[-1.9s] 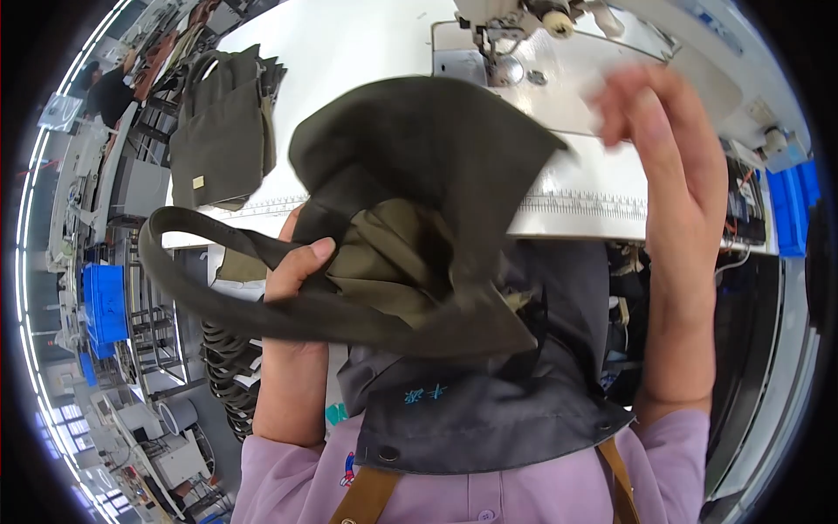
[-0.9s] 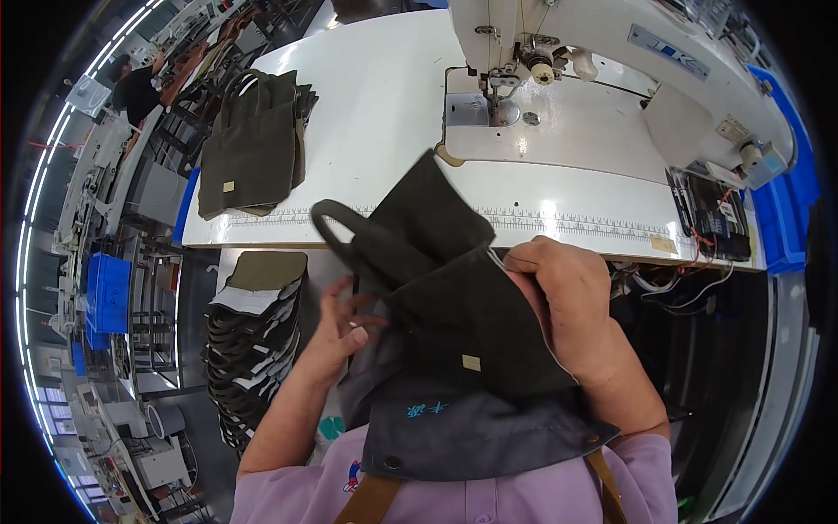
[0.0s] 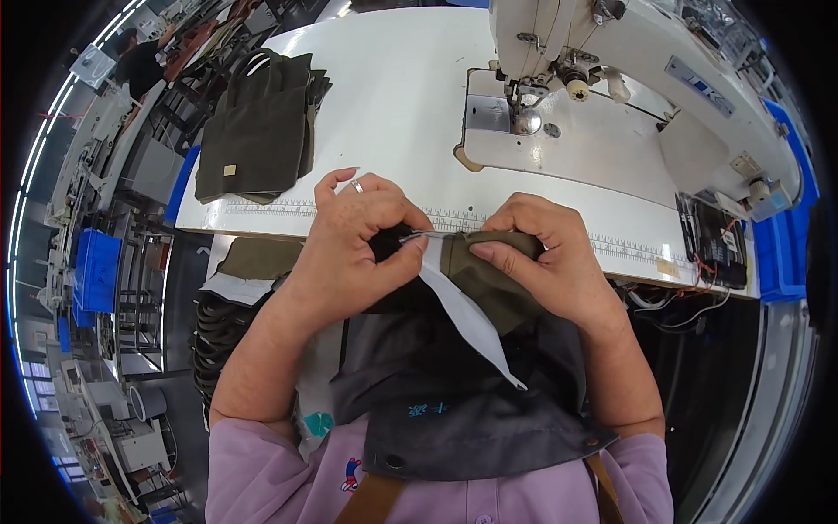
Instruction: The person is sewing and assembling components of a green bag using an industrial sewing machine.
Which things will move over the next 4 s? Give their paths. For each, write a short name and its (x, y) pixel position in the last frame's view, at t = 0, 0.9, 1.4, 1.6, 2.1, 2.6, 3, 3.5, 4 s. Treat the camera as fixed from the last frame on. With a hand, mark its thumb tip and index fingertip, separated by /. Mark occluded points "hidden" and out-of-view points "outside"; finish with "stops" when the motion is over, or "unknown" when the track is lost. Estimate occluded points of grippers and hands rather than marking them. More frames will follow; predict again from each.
olive green bag with lining: (452, 288) (480, 237) (476, 238) (470, 245) (470, 246) (472, 302) (489, 319) (391, 294) (466, 289)
black thread snips: (687, 229) (687, 229) (687, 229) (687, 229) (687, 229) (687, 229) (687, 229) (678, 217) (667, 257)
left hand: (413, 250)/(416, 241) (487, 254)/(438, 235) (483, 250)/(493, 242) (449, 169)/(463, 150) (440, 189)/(444, 186) (475, 249)/(488, 218) (494, 272)/(489, 267) (308, 254)/(301, 236) (451, 262)/(439, 241)
right hand: (482, 258)/(488, 242) (543, 202)/(552, 204) (556, 213)/(563, 214) (555, 214)/(562, 215) (578, 189)/(593, 177) (492, 276)/(518, 241) (512, 288)/(521, 268) (677, 221)/(686, 208) (672, 259)/(663, 251)

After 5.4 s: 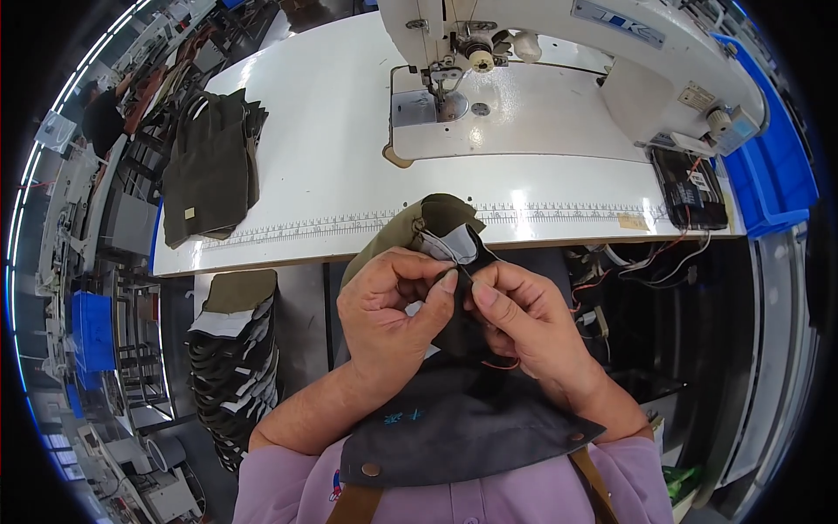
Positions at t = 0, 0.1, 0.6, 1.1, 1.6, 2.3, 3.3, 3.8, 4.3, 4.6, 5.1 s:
olive green bag with lining: (445, 282) (445, 282) (446, 285) (450, 286) (456, 299) (470, 294) (480, 273) (478, 271) stops
black thread snips: (504, 348) (504, 348) (505, 349) (507, 349) (529, 296) (550, 229) (535, 226) (532, 228) (524, 223) stops
left hand: (449, 278)/(440, 269) (448, 278)/(439, 270) (446, 281)/(440, 272) (452, 285)/(448, 274) (449, 290)/(446, 275) (487, 224)/(481, 211) (510, 223)/(502, 221) (510, 227)/(505, 217) stops
right hand: (476, 287)/(470, 306) (476, 284)/(471, 305) (469, 293)/(470, 315) (477, 287)/(470, 307) (478, 297)/(476, 314) (511, 231)/(513, 236) (546, 245)/(548, 215) stops

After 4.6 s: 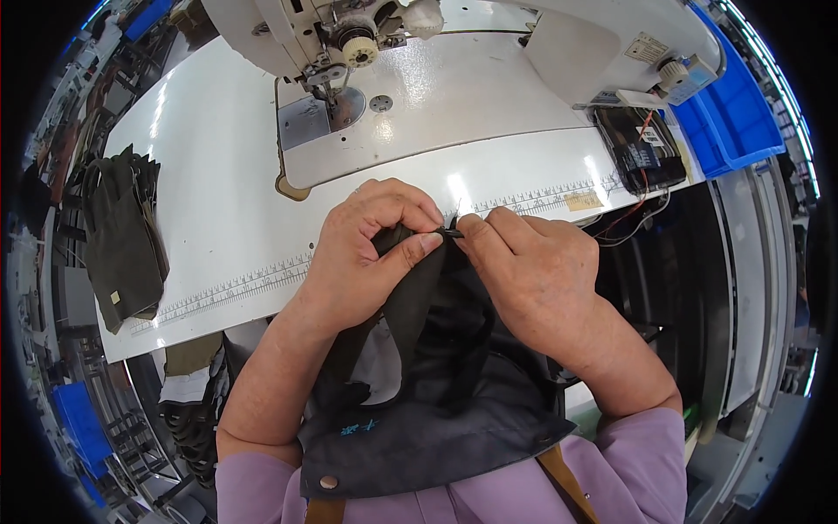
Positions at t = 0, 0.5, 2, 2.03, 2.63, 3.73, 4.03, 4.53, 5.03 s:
olive green bag with lining: (409, 308) (404, 308) (400, 336) (397, 338) (233, 441) (342, 337) (350, 330) (355, 333) (353, 324)
black thread snips: (453, 233) (450, 235) (478, 256) (474, 261) (467, 398) (510, 292) (529, 295) (531, 290) (515, 216)
left hand: (435, 244)/(427, 236) (431, 247)/(424, 232) (385, 292)/(363, 270) (374, 292)/(355, 270) (174, 400)/(166, 378) (305, 309)/(296, 286) (324, 346)/(324, 346) (307, 317)/(305, 319) (343, 309)/(320, 305)
right hand: (484, 258)/(476, 227) (487, 261)/(476, 227) (427, 265)/(432, 251) (419, 271)/(425, 255) (355, 424)/(313, 393) (441, 289)/(427, 287) (476, 268)/(475, 286) (477, 264)/(468, 282) (455, 234)/(436, 248)

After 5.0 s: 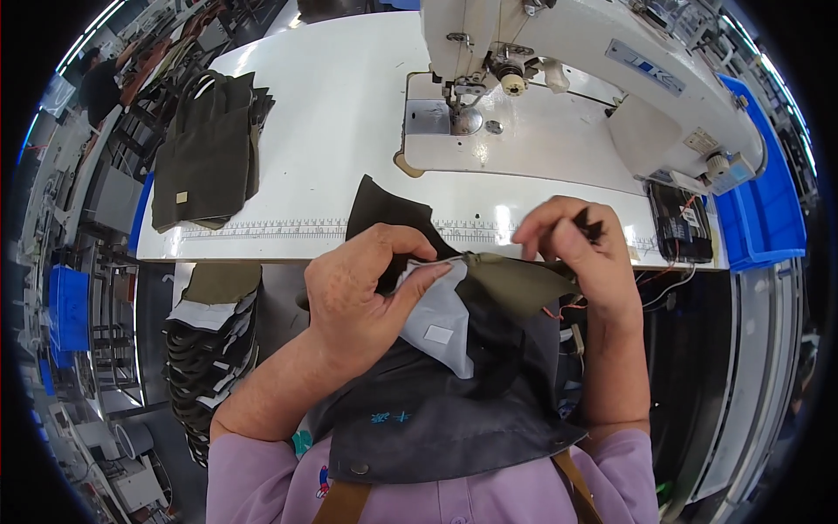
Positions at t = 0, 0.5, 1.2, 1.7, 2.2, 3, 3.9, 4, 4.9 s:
olive green bag with lining: (439, 282) (444, 267) (436, 258) (444, 255) (447, 259) (443, 266) (441, 274) (443, 270) (450, 272)
black thread snips: (587, 231) (512, 250) (567, 232) (573, 233) (574, 228) (485, 222) (477, 226) (493, 222) (483, 229)
left hand: (432, 269)/(420, 255) (481, 303)/(482, 297) (416, 227)/(413, 209) (416, 232)/(423, 194) (444, 215)/(437, 227) (446, 218)/(440, 229) (455, 232)/(453, 238) (453, 226)/(450, 235) (451, 236)/(448, 242)
right hand: (548, 228)/(521, 242) (487, 261)/(500, 256) (514, 241)/(498, 227) (519, 236)/(516, 227) (538, 210)/(547, 224) (477, 234)/(494, 206) (464, 239)/(479, 215) (476, 235)/(490, 213) (490, 240)/(495, 216)

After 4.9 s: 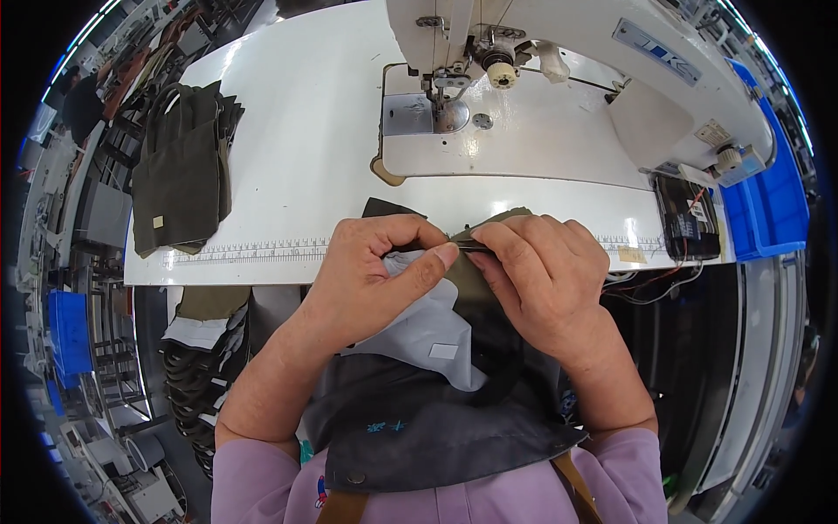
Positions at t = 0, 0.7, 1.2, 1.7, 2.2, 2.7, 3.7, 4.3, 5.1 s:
black thread snips: (474, 245) (534, 228) (473, 262) (473, 265) (474, 264) (473, 266) (479, 269) (486, 268) (478, 276)
left hand: (439, 254)/(436, 259) (442, 264)/(444, 266) (437, 257)/(441, 247) (436, 264)/(451, 241) (437, 267)/(448, 245) (434, 271)/(445, 249) (444, 289)/(446, 254) (435, 288)/(445, 249) (442, 282)/(445, 269)
right hand: (482, 255)/(487, 232) (508, 238)/(513, 210) (479, 276)/(479, 242) (476, 274)/(481, 243) (476, 279)/(482, 245) (475, 280)/(479, 245) (470, 277)/(473, 234) (479, 282)/(482, 237) (468, 284)/(471, 248)

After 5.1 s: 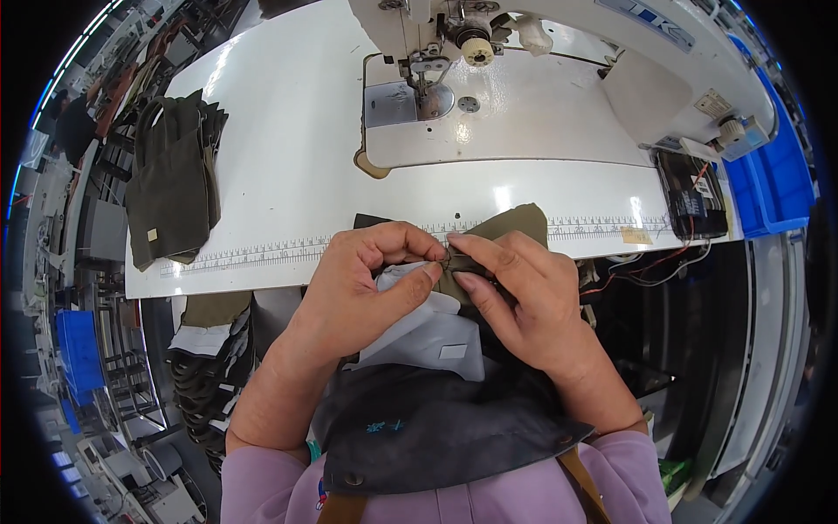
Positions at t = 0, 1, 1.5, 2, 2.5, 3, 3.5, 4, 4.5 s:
olive green bag with lining: (439, 301) (437, 311) (439, 312) (441, 310) (439, 327) (377, 373) (353, 203) (378, 216) (373, 237)
black thread snips: (471, 267) (485, 282) (471, 279) (473, 278) (484, 294) (468, 329) (473, 282) (504, 294) (495, 301)
left hand: (433, 276)/(436, 262) (427, 294)/(430, 279) (434, 287)/(435, 282) (438, 290)/(435, 285) (450, 320)/(445, 299) (344, 341)/(332, 330) (437, 241)/(461, 232) outside outside
right hand: (462, 277)/(461, 239) (468, 294)/(483, 272) (475, 289)/(487, 269) (473, 291)/(483, 266) (486, 307)/(482, 284) (436, 344)/(453, 317) (443, 288)/(447, 294) (458, 289)/(455, 292) (456, 301)/(454, 290)

